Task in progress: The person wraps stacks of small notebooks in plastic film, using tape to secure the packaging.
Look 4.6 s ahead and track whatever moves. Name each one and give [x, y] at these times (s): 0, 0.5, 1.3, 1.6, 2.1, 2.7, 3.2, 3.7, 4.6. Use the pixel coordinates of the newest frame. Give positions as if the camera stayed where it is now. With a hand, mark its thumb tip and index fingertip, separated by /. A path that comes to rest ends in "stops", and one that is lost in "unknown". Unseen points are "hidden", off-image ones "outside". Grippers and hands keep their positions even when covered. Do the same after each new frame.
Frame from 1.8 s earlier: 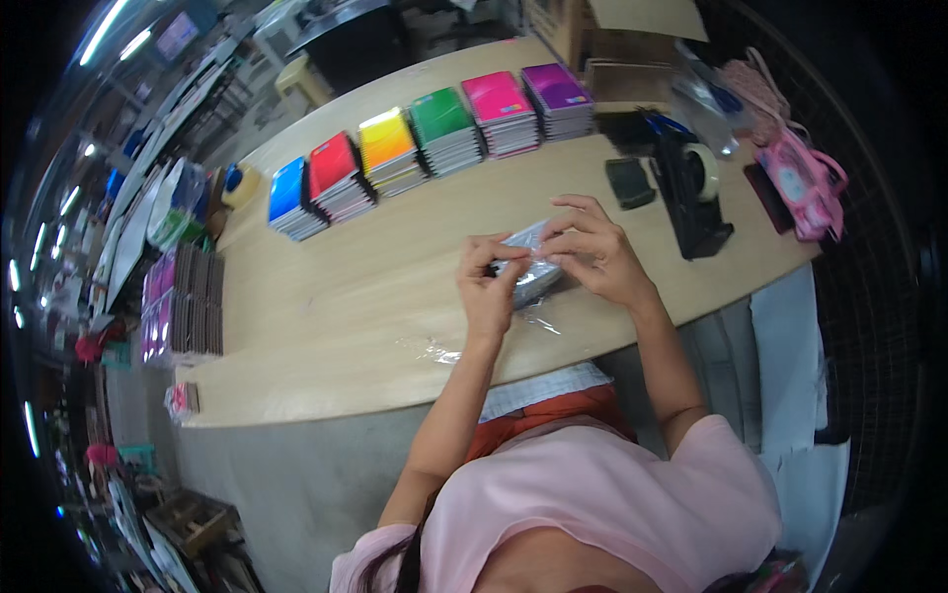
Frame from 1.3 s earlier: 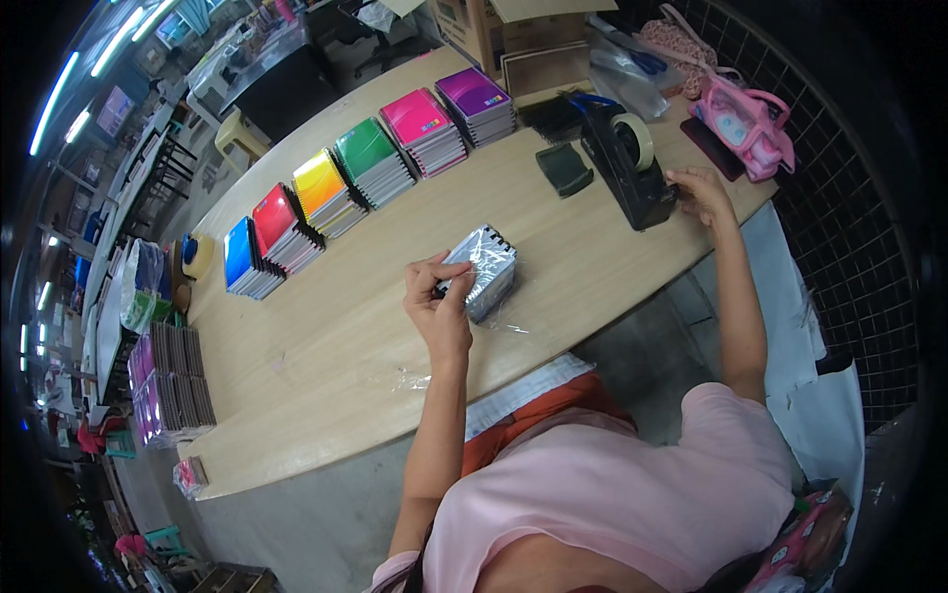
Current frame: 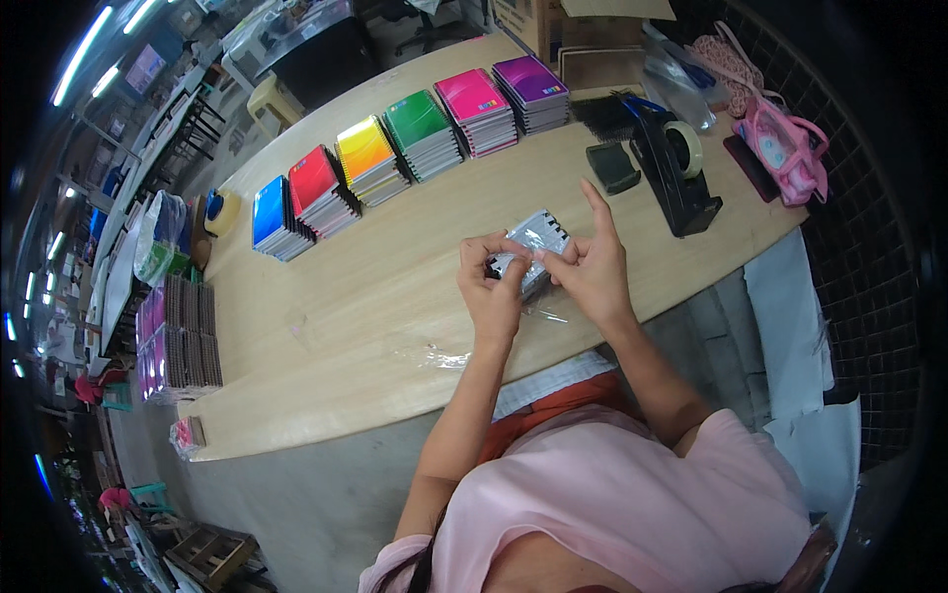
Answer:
plastic-wrapped notebook bundle: [533, 252] [527, 258] [544, 241] [549, 250] [508, 285] [506, 274] [515, 258] stops
left hand: [526, 258]/[517, 243] [534, 286]/[537, 240] [559, 264]/[536, 183] [533, 292]/[479, 236] [482, 282]/[483, 232] [488, 321]/[422, 230] [545, 302]/[481, 233] [530, 289]/[470, 269] [510, 337]/[512, 265]
right hand: [543, 254]/[586, 185] [548, 252]/[572, 199] [540, 323]/[554, 299] [560, 271]/[560, 230] [568, 295]/[536, 220] [590, 271]/[575, 181] [530, 301]/[539, 206] [518, 210]/[529, 183] [574, 248]/[559, 234]

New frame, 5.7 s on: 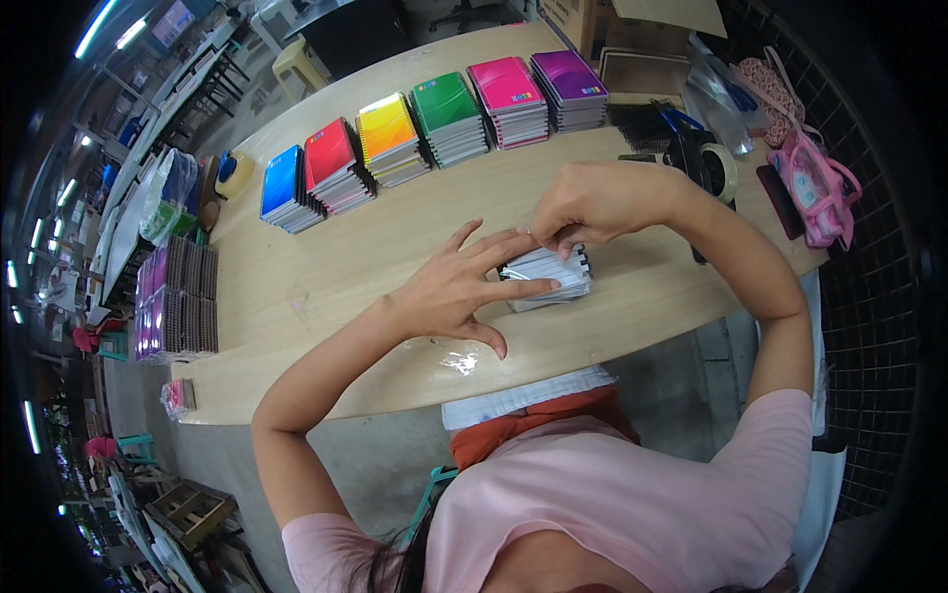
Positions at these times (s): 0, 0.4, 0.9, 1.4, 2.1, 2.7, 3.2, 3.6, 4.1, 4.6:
left hand: [498, 360]/[554, 288] [499, 369]/[564, 295] [523, 356]/[571, 292] [529, 371]/[514, 302] [524, 345]/[538, 285] [524, 350]/[532, 278] unknown
right hand: [574, 259]/[563, 247] [552, 277]/[544, 261] [537, 262]/[528, 185] [534, 271]/[526, 165] [527, 226]/[536, 202] [732, 216]/[732, 222] [729, 253]/[723, 256] [575, 247]/[576, 251] [552, 258]/[576, 216] [602, 236]/[613, 184]

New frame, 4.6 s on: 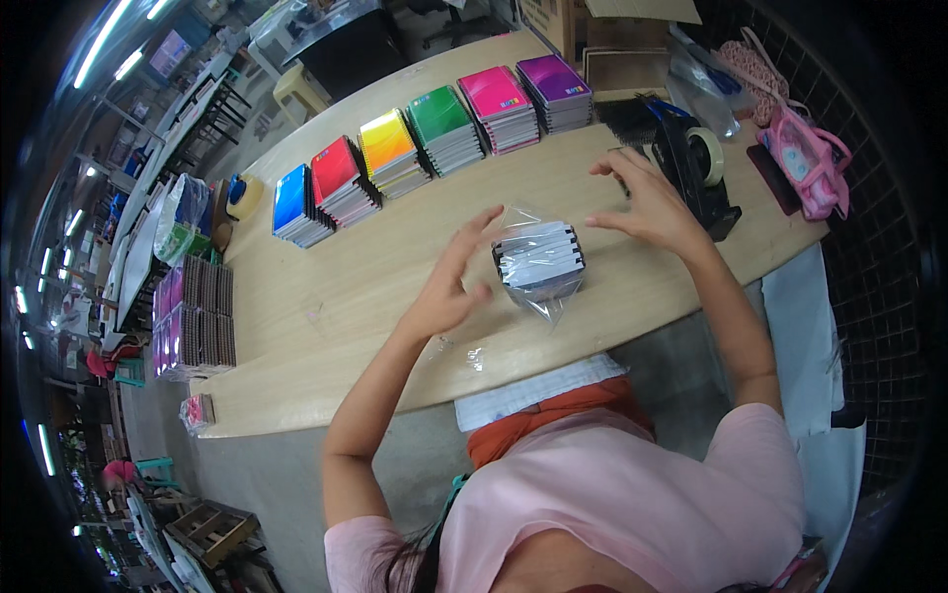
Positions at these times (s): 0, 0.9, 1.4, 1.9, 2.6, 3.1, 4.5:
left hand: [515, 297]/[522, 232] [516, 268]/[519, 245] [502, 297]/[476, 217] [478, 237]/[469, 216] [535, 289]/[507, 242] [531, 259]/[518, 257] [532, 244]/[527, 230]
right hand: [591, 223]/[598, 173] [605, 248]/[604, 226] [556, 286]/[543, 261] [562, 273]/[572, 251] [547, 293]/[556, 247] [544, 258]/[555, 249] [545, 243]/[545, 231]

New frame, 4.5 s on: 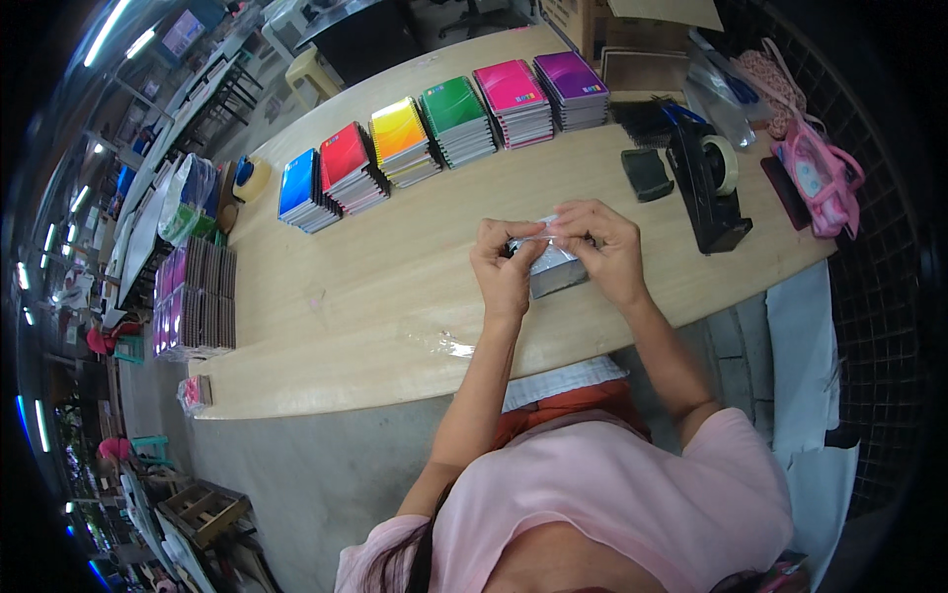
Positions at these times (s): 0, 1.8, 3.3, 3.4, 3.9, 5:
plastic-wrapped notebook bundle: [548, 261] [576, 265] [565, 265] [562, 263] [355, 288] [175, 308]
left hand: [541, 243]/[537, 228] [564, 270]/[570, 269] [559, 321]/[593, 274] [559, 337]/[612, 317] [327, 319]/[330, 311] [193, 310]/[172, 324]
right hand: [555, 242]/[556, 231] [625, 252]/[623, 269] [598, 263]/[584, 258] [594, 265]/[571, 254] [497, 333]/[481, 287] [529, 331]/[517, 313]

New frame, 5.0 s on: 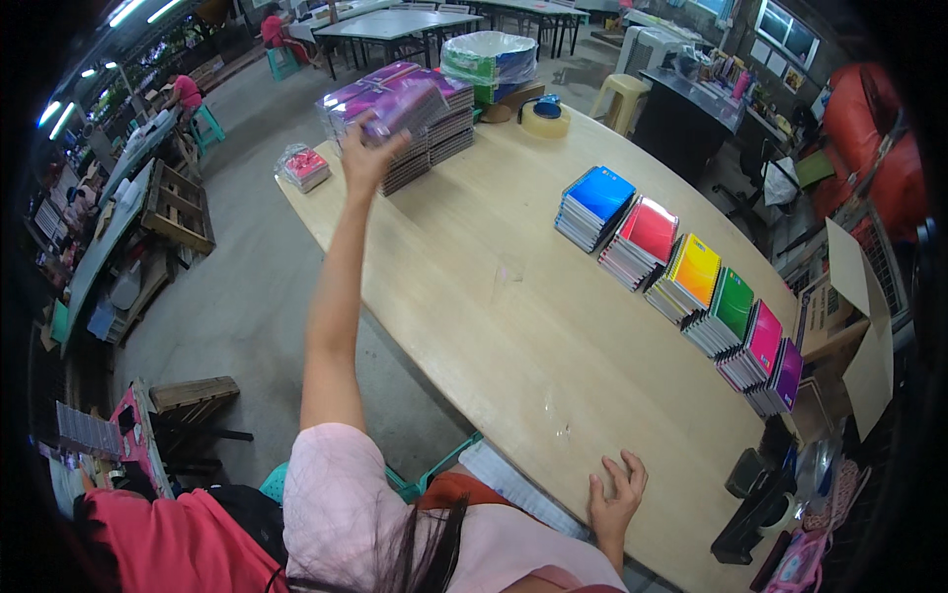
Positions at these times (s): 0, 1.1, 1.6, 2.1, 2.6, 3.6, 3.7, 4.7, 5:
plastic-wrapped notebook bundle: [397, 113] [368, 101] stops
blue spiral notebook: [598, 193] [598, 193] [598, 193] [598, 193] [591, 188] [649, 356] [654, 365] hidden hidden
pink spiral notebook: [766, 337] [766, 337] [766, 337] [766, 337] [766, 337] [750, 326] [722, 365] [661, 353] [637, 383]
left hand: [408, 136]/[375, 115] [497, 143]/outside outside [572, 207]/[629, 173] [589, 195]/[572, 167] [651, 339]/[659, 343] [655, 345]/[666, 349] [647, 343]/[658, 355] [656, 350]/[666, 359]
right hand: [597, 481]/[607, 464] [591, 476]/[605, 459] [580, 483]/[593, 464] [591, 465]/[598, 452] [668, 431]/[678, 419] [750, 335]/[760, 304] [727, 362]/[724, 329] [593, 231]/[624, 221] [635, 218]/[632, 213]

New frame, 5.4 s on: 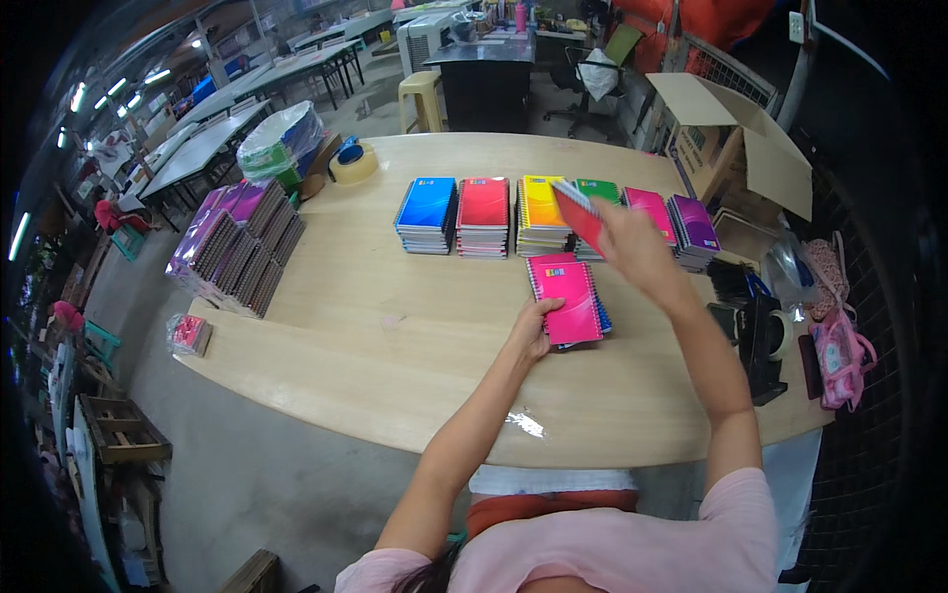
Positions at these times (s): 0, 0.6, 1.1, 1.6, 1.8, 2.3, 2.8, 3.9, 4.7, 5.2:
blue spiral notebook: [603, 319] hidden hidden hidden hidden hidden hidden hidden [652, 393] [640, 403]
pink spiral notebook: [566, 299] [588, 284] [592, 288] hidden hidden hidden hidden hidden hidden hidden
red spiral notebook: [579, 216] [566, 311] [570, 313] [574, 357] [587, 360] [587, 361] [575, 319] hidden hidden hidden
yellow spiral notebook: [542, 200] [545, 200] [540, 189] [566, 298] [579, 312] [578, 314] [586, 316] hidden hidden hidden
green spiral notebook: [598, 196] [598, 196] [598, 196] [598, 196] [603, 204] [621, 230] [629, 347] [618, 346] hidden hidden
purple spiral notebook: [693, 222] [693, 222] [693, 222] [693, 222] [693, 222] [693, 222] [693, 222] [652, 374] [677, 338] [668, 350]
left hand: [559, 294]/[566, 284] [563, 301]/[573, 292] [570, 304]/[578, 297] [564, 309]/[578, 300] [575, 313]/[587, 303] [575, 307]/[586, 302] [586, 315]/[611, 325] [602, 330]/[626, 336] [649, 415]/[624, 314] [645, 408]/[617, 330]
right hand: [599, 230]/[587, 200] [550, 231]/[558, 210] [550, 206]/[551, 202] [575, 329]/[571, 311] [612, 232]/[608, 212] [643, 253]/[640, 234] [637, 325]/[638, 323] [673, 348]/[666, 348] [651, 414]/[666, 351] [635, 419]/[688, 344]

